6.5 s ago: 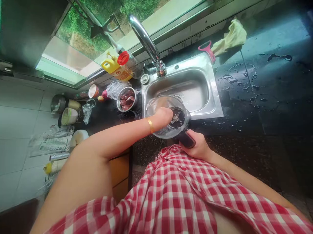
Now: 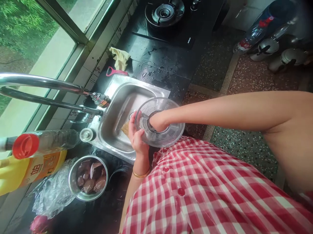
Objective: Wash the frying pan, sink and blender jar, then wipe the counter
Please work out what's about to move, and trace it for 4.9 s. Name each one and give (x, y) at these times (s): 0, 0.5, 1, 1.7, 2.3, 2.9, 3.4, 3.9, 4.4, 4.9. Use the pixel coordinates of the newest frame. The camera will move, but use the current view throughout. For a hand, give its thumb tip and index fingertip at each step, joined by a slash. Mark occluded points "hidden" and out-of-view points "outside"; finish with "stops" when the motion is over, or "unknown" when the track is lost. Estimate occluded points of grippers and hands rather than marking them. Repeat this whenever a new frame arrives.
clear blender jar with black handle: (159, 122) (159, 122) (160, 122) (163, 119) (163, 106) (159, 98) (159, 83) (150, 90) (131, 110) (140, 107)
small thin metal knife: hidden hidden hidden (155, 105) (144, 121) (129, 128) (107, 151) (74, 126) (74, 130) (75, 133)
left hand: (142, 128)/(136, 112) (142, 127)/(136, 111) (144, 125)/(135, 110) (154, 115)/(155, 114) (127, 112)/(139, 113) (124, 127)/(133, 127) (104, 148)/(109, 148) (68, 130)/(66, 127) (75, 119)/(78, 122) (68, 130)/(73, 128)

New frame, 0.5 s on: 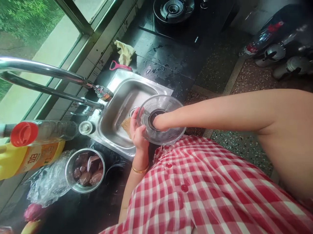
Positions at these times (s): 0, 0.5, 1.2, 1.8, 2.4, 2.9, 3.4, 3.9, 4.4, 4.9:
clear blender jar with black handle: (161, 120) (162, 120) (165, 118) (165, 104) (163, 95) (163, 80) (154, 87) (133, 106) (141, 104) (140, 110)
small thin metal knife: hidden hidden (158, 102) (146, 117) (130, 123) (106, 145) (74, 118) (74, 121) (75, 125) (76, 111)
left hand: (143, 124)/(138, 107) (145, 121)/(137, 106) (156, 112)/(157, 111) (130, 107)/(141, 109) (126, 122)/(134, 123) (103, 142)/(108, 142) (67, 121)/(66, 118) (75, 111)/(78, 114) (68, 121)/(73, 119) (86, 109)/(90, 106)

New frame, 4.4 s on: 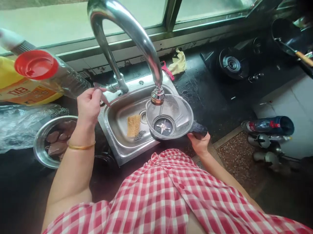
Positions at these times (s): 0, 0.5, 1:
clear blender jar with black handle: (170, 118) (167, 124) (165, 121)
small thin metal knife: (102, 96) (144, 106) hidden
left hand: (100, 89)/(105, 89) (152, 109)/(156, 107) (169, 114)/(167, 117)
right hand: (186, 132)/(193, 133) (187, 139)/(190, 137) (183, 135)/(187, 134)

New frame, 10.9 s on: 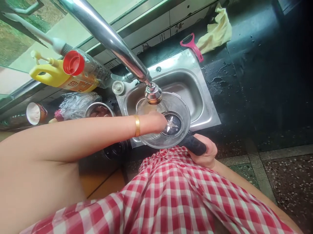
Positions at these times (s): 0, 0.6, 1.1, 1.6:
clear blender jar with black handle: (165, 121) (165, 115) (168, 114) (172, 118)
left hand: (157, 128)/(159, 128) (96, 101)/(97, 110) (127, 70)/(128, 73) (116, 68)/(116, 71)
right hand: (187, 148)/(190, 145) (186, 142)/(191, 141) (185, 139)/(191, 141) (188, 144)/(194, 146)

